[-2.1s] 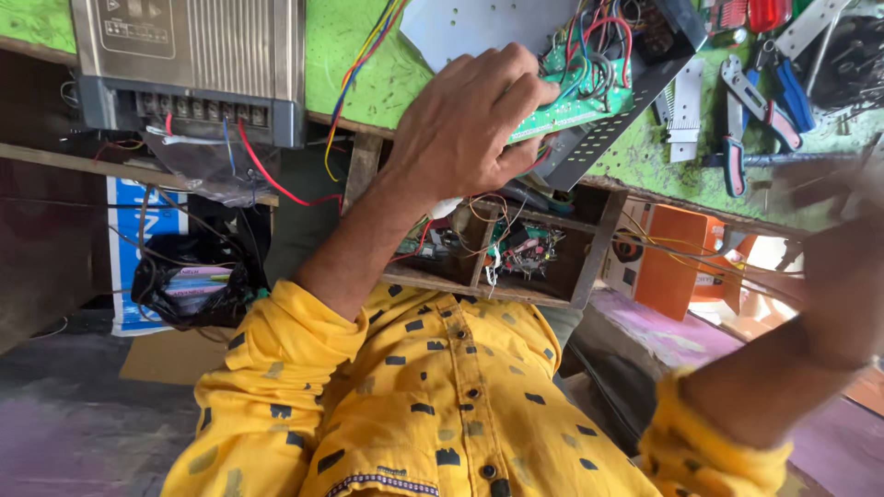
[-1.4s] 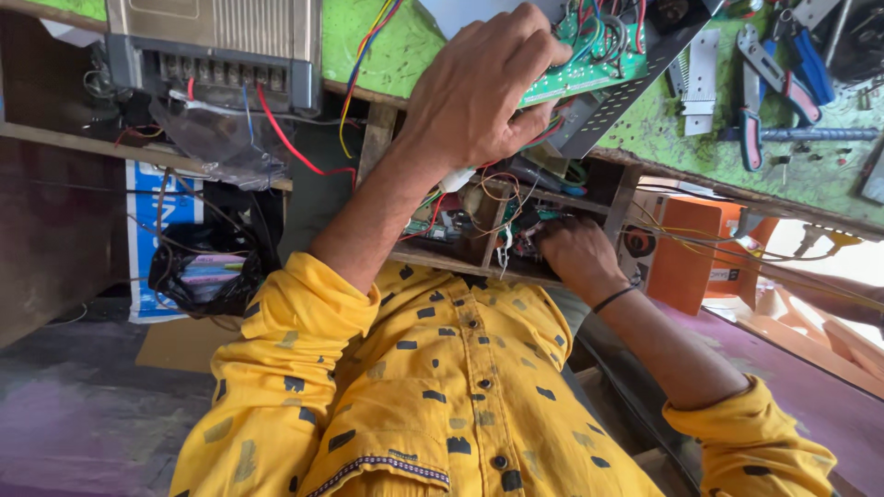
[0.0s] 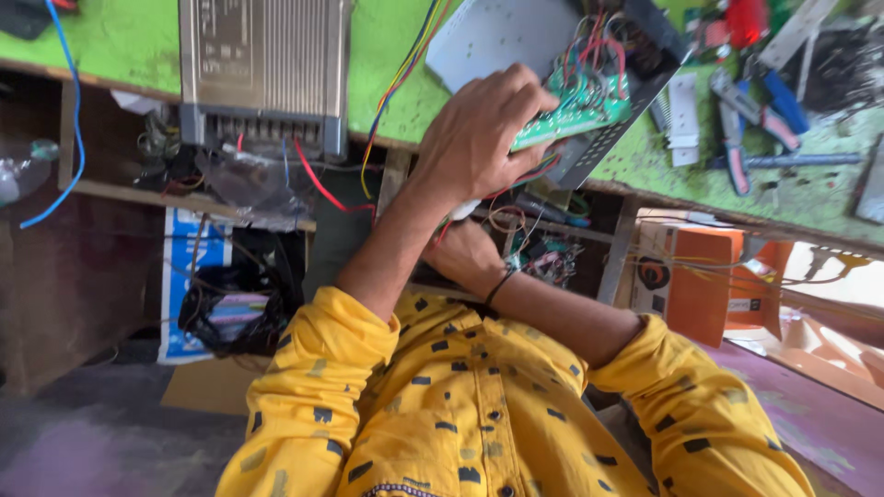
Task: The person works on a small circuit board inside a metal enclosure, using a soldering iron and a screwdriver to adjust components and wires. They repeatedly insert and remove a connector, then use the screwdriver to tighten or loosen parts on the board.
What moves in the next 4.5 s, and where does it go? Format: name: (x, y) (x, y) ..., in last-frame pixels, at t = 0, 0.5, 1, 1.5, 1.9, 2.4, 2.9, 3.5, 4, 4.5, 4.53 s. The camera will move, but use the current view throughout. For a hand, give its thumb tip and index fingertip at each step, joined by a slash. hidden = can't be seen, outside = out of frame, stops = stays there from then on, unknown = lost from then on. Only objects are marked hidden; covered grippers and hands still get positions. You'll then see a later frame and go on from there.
green circuit board with wires: (573, 116) (624, 195) (624, 208) (607, 223) (590, 207) (592, 198) (580, 193) (564, 198) (613, 210) (684, 192) (689, 191)
left hand: (563, 155)/(561, 113) (610, 228)/(605, 184) (608, 238)/(603, 196) (593, 250)/(591, 215) (578, 233)/(575, 201) (573, 225)/(576, 190) (568, 217)/(566, 183) (563, 216)/(561, 184) (603, 236)/(599, 194) (659, 206)/(632, 141) (666, 205)/(639, 147)
right hand: (428, 244)/(420, 221) (460, 281)/(463, 272) (516, 317)/(511, 303) (620, 247)/(633, 241) (599, 233)/(598, 228) (601, 219)/(612, 208) (588, 213)/(614, 190) (579, 209)/(588, 179) (631, 235)/(629, 223) (779, 294)/(775, 290) (750, 310)/(748, 303)

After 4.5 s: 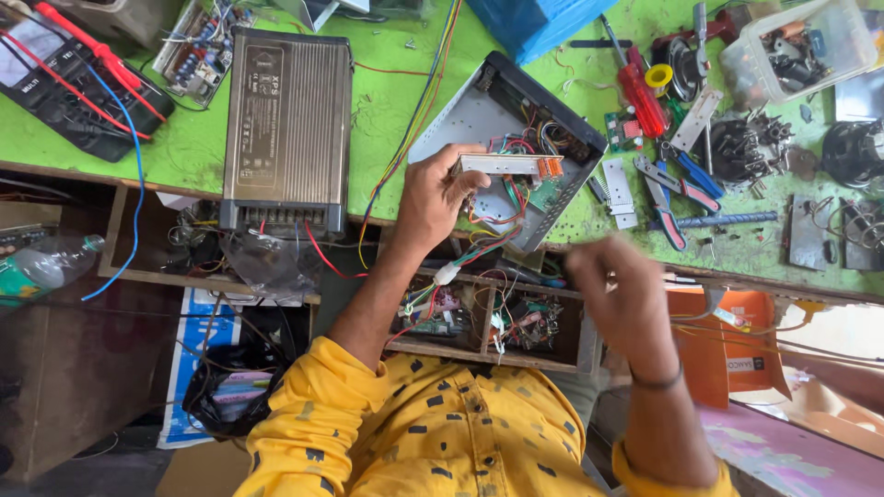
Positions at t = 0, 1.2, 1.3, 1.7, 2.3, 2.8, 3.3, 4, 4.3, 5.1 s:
green circuit board with wires: (511, 164) (489, 157) (485, 158) (484, 166) (469, 161) (461, 161) (478, 165) (457, 142) (456, 135) (449, 149)
left hand: (489, 173)/(471, 136) (463, 171)/(466, 146) (460, 171)/(462, 146) (455, 170)/(459, 140) (454, 159)/(458, 137) (450, 156)/(454, 138) (460, 177)/(461, 153) (452, 152)/(455, 131) (450, 147)/(455, 129) (431, 158)/(434, 123)
right hand: (575, 259)/(576, 255) (607, 218)/(609, 206) (611, 213)/(611, 201) (554, 163)/(551, 155) (508, 134)/(506, 131) (499, 134)/(496, 131) (629, 111)/(624, 100) (495, 153)/(493, 133) (488, 150)/(494, 126) (506, 127)/(498, 125)

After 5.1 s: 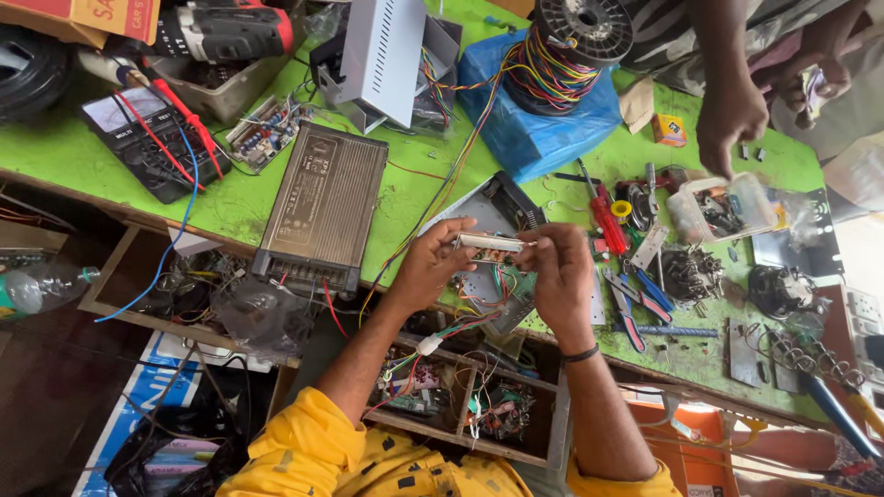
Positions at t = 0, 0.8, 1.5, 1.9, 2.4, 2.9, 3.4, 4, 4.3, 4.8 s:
left hand: (471, 251)/(476, 223) (479, 256)/(481, 227) (481, 258)/(488, 233) (481, 257)/(485, 232) (481, 259)/(485, 239) (482, 275)/(485, 242) (478, 271)/(472, 257) (471, 264)/(468, 253) stops
right hand: (545, 235)/(538, 232) (498, 257)/(492, 244) (500, 261)/(503, 255) (499, 260)/(504, 252) (500, 262)/(507, 250) (502, 274)/(513, 250) (506, 271)/(512, 261) (504, 262)/(507, 256) stops

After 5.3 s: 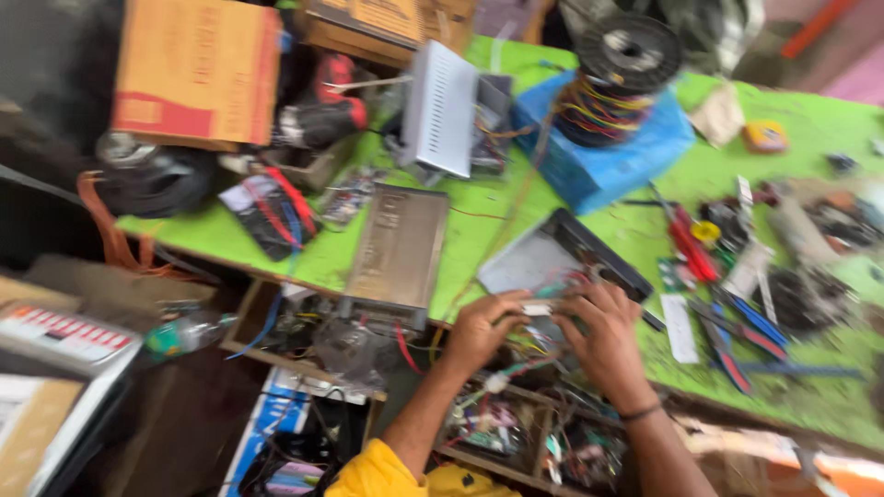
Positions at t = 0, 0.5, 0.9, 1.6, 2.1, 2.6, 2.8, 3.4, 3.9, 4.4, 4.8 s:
green circuit board with wires: (537, 308) (553, 300) (556, 304) (558, 289) (553, 293) (554, 297) (549, 299) (558, 304) stops
small yellow solder spool: (706, 232) (706, 232) (706, 232) (706, 232) (706, 232) (706, 232) (706, 232) (706, 232) (758, 225) (627, 343) (628, 345)
left hand: (526, 320)/(522, 308) (517, 311)/(509, 300) (527, 318)/(524, 289) (517, 285)/(523, 280) (534, 296)/(525, 279) (529, 307)/(517, 293) (523, 311)/(510, 301) (526, 313)/(510, 303) (526, 315)/(510, 306) (525, 323)/(511, 315) (528, 325)/(514, 319)
right hand: (555, 320)/(559, 307) outside (589, 320)/(595, 288) (572, 310)/(585, 294) (568, 315)/(582, 300) (569, 324)/(576, 313) (562, 331)/(576, 319) (736, 270)/(736, 256) (754, 229)/(769, 232) (630, 356)/(645, 334) (631, 358)/(642, 346)

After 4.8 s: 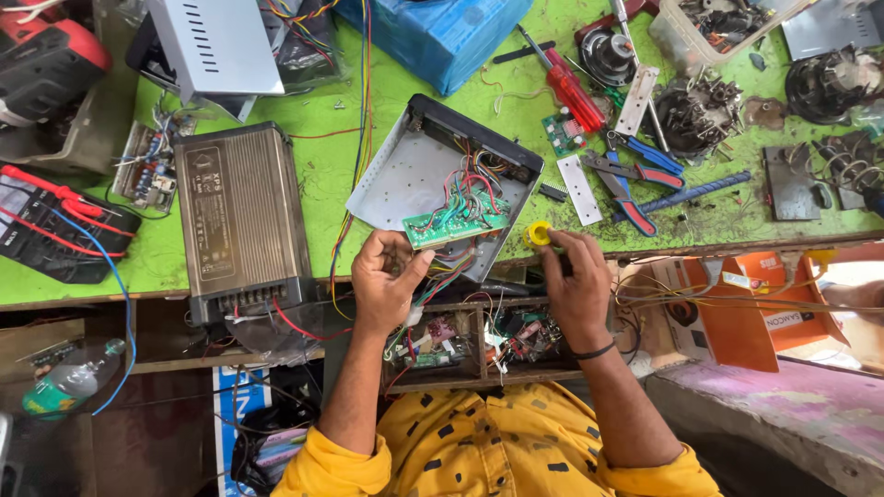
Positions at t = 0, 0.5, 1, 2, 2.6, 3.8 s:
blue-handled soldering iron: (874, 200) (874, 200) outside (690, 303) (684, 298) (591, 273)
right hand: (545, 247)/(553, 231) (700, 265)/(734, 249) outside (730, 296)/(718, 299) (723, 291)/(708, 294) (607, 280)/(609, 268)

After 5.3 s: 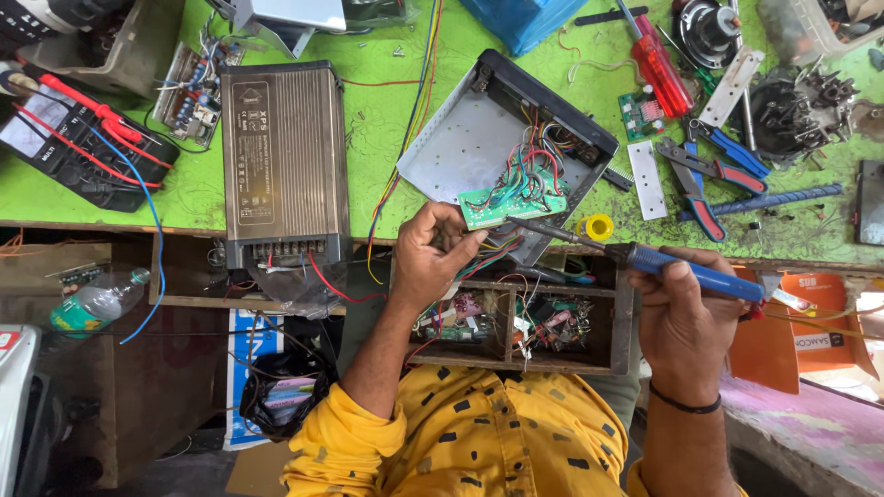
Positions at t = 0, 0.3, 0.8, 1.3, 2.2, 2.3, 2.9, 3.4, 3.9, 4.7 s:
green circuit board with wires: (512, 203) (513, 204) (512, 194) (515, 207) (507, 206) (507, 207) (519, 209) (529, 193) stops
blue-handled soldering iron: (652, 262) (700, 273) (709, 288) (732, 311) (691, 323) (689, 321) (692, 312) (642, 263) (631, 257) (633, 258)
left hand: (482, 235)/(462, 231) (482, 236)/(463, 230) (479, 216)/(458, 208) (476, 215)/(458, 203) (496, 228)/(475, 178) (495, 223)/(475, 180) (496, 234)/(485, 202) (494, 221)/(487, 197) stops
right hand: (679, 266)/(675, 261) (736, 287)/(724, 281) (747, 309)/(743, 299) (769, 335)/(765, 325) (686, 347)/(716, 330) (688, 341)/(714, 326) (707, 327)/(725, 321) (649, 270)/(661, 255) (639, 265)/(651, 250) (640, 265)/(651, 246)

